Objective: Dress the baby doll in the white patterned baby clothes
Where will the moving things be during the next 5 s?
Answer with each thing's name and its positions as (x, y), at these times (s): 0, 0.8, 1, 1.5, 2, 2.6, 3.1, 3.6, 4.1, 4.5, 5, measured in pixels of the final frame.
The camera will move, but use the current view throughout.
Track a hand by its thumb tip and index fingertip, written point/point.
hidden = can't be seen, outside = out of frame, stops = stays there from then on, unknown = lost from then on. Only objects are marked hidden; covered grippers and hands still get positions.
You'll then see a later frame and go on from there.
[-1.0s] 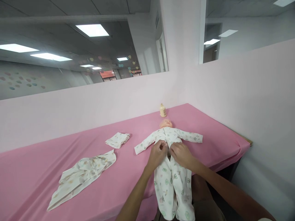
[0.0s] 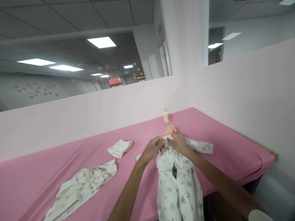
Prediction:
left hand: (164, 141)/(167, 143) (167, 139)/(170, 138) (167, 139)/(171, 137) (169, 138)/(171, 138) (170, 137)/(171, 137) (169, 138)/(171, 138) (167, 137)/(167, 139) (169, 144)/(173, 139) (171, 143)/(172, 144) (167, 142)/(168, 145) (168, 144)/(168, 143)

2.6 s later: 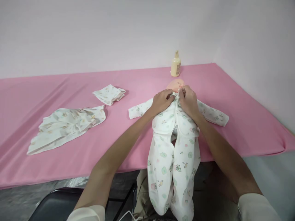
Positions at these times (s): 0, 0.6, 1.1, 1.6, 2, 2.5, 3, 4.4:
white patterned baby shirt: (176, 114) (175, 115) (176, 114) (175, 114) (174, 115) (174, 112) (175, 114) (175, 108)
left hand: (173, 96)/(175, 97) (170, 94)/(169, 97) (172, 104)/(178, 99) (175, 104)/(176, 105) (168, 101)/(169, 105) (170, 103)/(171, 103) (174, 113)/(174, 113) (148, 98)/(147, 103)
right hand: (181, 90)/(180, 94) (178, 100)/(179, 103) (183, 102)/(181, 104) (177, 100)/(179, 104) (175, 103)/(178, 103) (183, 113)/(178, 116) (180, 110)/(183, 117) (159, 104)/(159, 101)

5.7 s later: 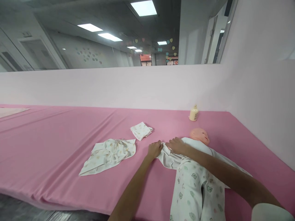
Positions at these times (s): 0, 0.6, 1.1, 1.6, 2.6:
white patterned baby shirt: (177, 157) (180, 159) (177, 159) (224, 170) (235, 179)
left hand: (161, 145)/(160, 147) (162, 143)/(160, 147) (164, 139)/(163, 140) (222, 159)/(222, 158) (231, 168)/(232, 167)
right hand: (171, 151)/(168, 147) (171, 150)/(168, 146) (217, 154)/(212, 152) (250, 175)/(250, 180) (237, 167)/(238, 171)

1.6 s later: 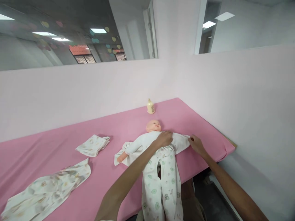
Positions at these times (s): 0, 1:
white patterned baby shirt: (177, 143) (184, 146)
left hand: (171, 137)/(173, 136) (179, 140)/(181, 138)
right hand: (189, 138)/(190, 142) (182, 137)/(184, 140)

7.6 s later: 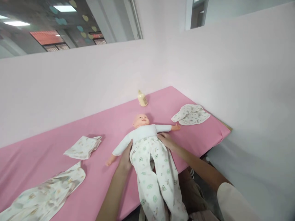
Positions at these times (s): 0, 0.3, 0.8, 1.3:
white patterned baby pants: (156, 175) (157, 178) (161, 185) (163, 193)
left hand: (134, 139)/(139, 139) (134, 154)/(133, 154) (148, 187)/(137, 168) (147, 189)/(147, 190)
right hand: (157, 135)/(157, 138) (162, 146)/(161, 142) (163, 156)/(161, 145) (172, 166)/(170, 164)

